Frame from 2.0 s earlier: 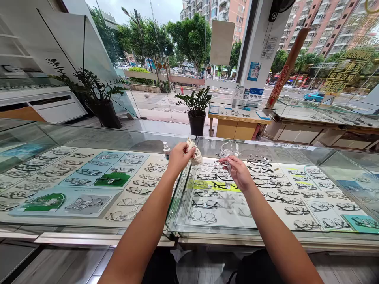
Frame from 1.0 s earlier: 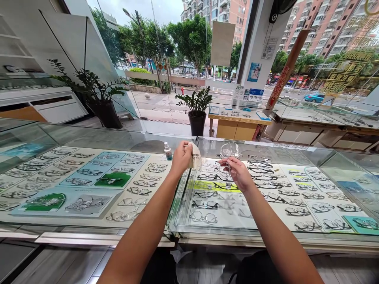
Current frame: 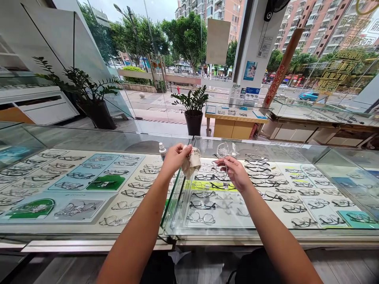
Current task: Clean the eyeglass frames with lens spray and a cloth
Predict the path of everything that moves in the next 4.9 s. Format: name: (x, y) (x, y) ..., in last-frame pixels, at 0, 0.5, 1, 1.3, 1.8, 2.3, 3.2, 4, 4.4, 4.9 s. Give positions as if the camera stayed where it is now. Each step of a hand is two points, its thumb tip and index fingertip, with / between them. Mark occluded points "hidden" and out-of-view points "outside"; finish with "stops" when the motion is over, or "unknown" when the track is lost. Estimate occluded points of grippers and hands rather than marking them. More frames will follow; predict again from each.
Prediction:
beige cleaning cloth: (191, 163) (192, 163) (190, 162) (197, 160) (186, 163) (199, 168) (208, 164) (221, 156) (217, 160) (216, 164)
clear-framed eyeglasses: (225, 153) (225, 153) (225, 153) (225, 153) (225, 153) (224, 155) (220, 161) stops
left hand: (193, 145)/(186, 154) (194, 151)/(192, 154) (189, 145)/(186, 150) (194, 151)/(193, 147) (190, 145)/(185, 147) (201, 159)/(200, 152) (209, 157)/(198, 166) (214, 158)/(214, 161) (216, 161)/(213, 162) (210, 154)/(210, 162)
right hand: (224, 160)/(223, 163) (223, 161)/(222, 163) (223, 161)/(221, 163) (223, 161)/(221, 164) (223, 161)/(221, 163) (223, 161)/(221, 165) (216, 169)/(216, 175) (215, 170)/(212, 174) stops

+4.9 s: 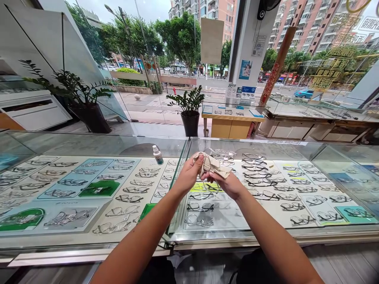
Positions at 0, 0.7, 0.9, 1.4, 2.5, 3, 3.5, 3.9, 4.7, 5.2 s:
beige cleaning cloth: (212, 166) (212, 161) (211, 162) (215, 169) (217, 171) (216, 172) (216, 174) (216, 174) (214, 171) (211, 174)
clear-framed eyeglasses: (214, 162) (216, 161) (214, 162) (223, 154) (221, 155) (220, 155) (220, 155) (220, 155) (220, 154) (217, 155)
left hand: (205, 156)/(206, 164) (211, 161)/(207, 161) (204, 154)/(206, 162) (214, 163)/(215, 170) (218, 167)/(220, 162) (217, 167)/(220, 161) (217, 171)/(220, 162) (218, 170)/(219, 160) (218, 168)/(217, 160) (214, 163)/(214, 162)
right hand: (209, 173)/(206, 177) (209, 172)/(207, 175) (209, 171)/(206, 175) (225, 159)/(221, 162) (220, 160)/(218, 161) (219, 160)/(217, 160) (218, 162)/(216, 163) (219, 160)/(217, 161) (218, 162)/(216, 160) (216, 165)/(213, 162)

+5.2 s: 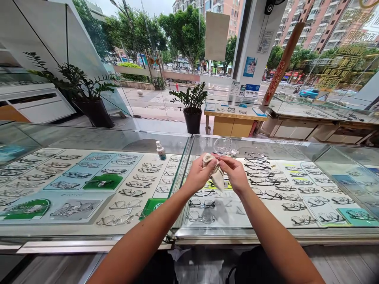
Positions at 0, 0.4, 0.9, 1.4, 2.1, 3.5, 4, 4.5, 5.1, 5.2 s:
beige cleaning cloth: (215, 171) (214, 170) (215, 171) (218, 172) (189, 151) (182, 173) stops
clear-framed eyeglasses: (221, 152) (220, 152) (220, 153) (222, 155) (238, 147) (219, 155) (226, 103) (226, 110) stops
left hand: (218, 160)/(217, 160) (214, 158)/(213, 162) (215, 157)/(215, 162) (216, 157)/(218, 163) (196, 150)/(191, 150) (216, 164)/(207, 148) (218, 114)/(193, 90) (215, 121)/(201, 98) stops
right hand: (219, 163)/(217, 159) (218, 162)/(215, 157) (220, 161)/(217, 157) (220, 161)/(218, 159) (241, 150)/(240, 151) (230, 162)/(230, 150) (240, 119)/(263, 91) (240, 124)/(252, 108) (239, 125)/(249, 110) (239, 125)/(249, 110)

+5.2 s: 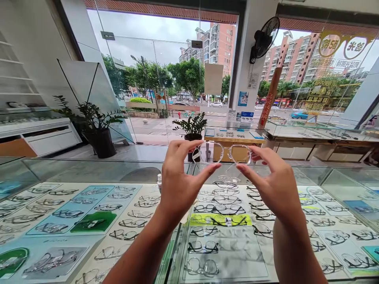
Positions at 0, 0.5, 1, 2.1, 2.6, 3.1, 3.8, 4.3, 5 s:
left hand: (219, 163)/(206, 143) (215, 162)/(205, 144) (214, 163)/(205, 145) (215, 163)/(205, 146) (218, 163)/(206, 146) (214, 156)/(199, 135) (216, 157)/(206, 135) (217, 158)/(210, 137) (223, 169)/(223, 149)
right hand: (238, 166)/(246, 148) (235, 166)/(246, 152) (234, 166)/(246, 151) (234, 165)/(245, 151) (237, 164)/(245, 149) (260, 150)/(259, 137) (255, 148)/(244, 145) (248, 150)/(245, 143) (233, 164)/(231, 168)

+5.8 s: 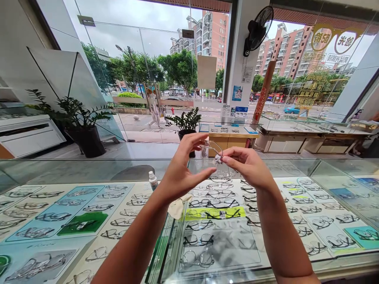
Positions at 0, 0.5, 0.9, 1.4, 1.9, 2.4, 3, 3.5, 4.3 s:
clear-framed eyeglasses: (214, 151) (215, 150) (220, 163) (218, 179) stops
black-framed eyeglasses: (222, 215) (222, 215) (222, 215) (222, 215) (222, 215) (222, 215) (231, 202) (214, 150) (213, 148)
left hand: (217, 168)/(211, 136) (220, 158)/(219, 159) (223, 166)/(217, 171) (226, 219)/(226, 222) (224, 221)/(227, 221) (224, 210)/(225, 208) (226, 203)/(224, 205) (215, 153)/(213, 153) (212, 151)/(211, 151)
right hand: (222, 159)/(220, 161) (219, 157)/(214, 157) (228, 160)/(232, 171) (234, 156)/(261, 175) (231, 159)/(258, 177) (231, 163)/(252, 175) (231, 161)/(255, 175) (217, 159)/(222, 163) (217, 158)/(224, 159)

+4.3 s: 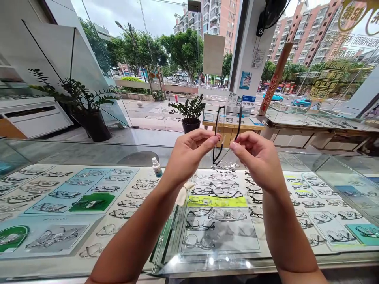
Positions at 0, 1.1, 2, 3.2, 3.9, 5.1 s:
black-framed eyeglasses: (225, 134) (212, 135) (216, 126) (226, 139) (230, 140) (246, 144)
small white spray bottle: (157, 167) (157, 167) (157, 167) (157, 167) (157, 167) (174, 148)
left hand: (221, 138)/(219, 139) (201, 126)/(199, 130) (214, 137)/(214, 138) (223, 144)/(221, 147) (210, 143)/(218, 140) (181, 157)/(180, 152)
right hand: (227, 147)/(234, 148) (224, 147)/(223, 164) (231, 151)/(231, 125) (218, 150)/(213, 146) (222, 149)/(218, 149) (231, 149)/(227, 152)

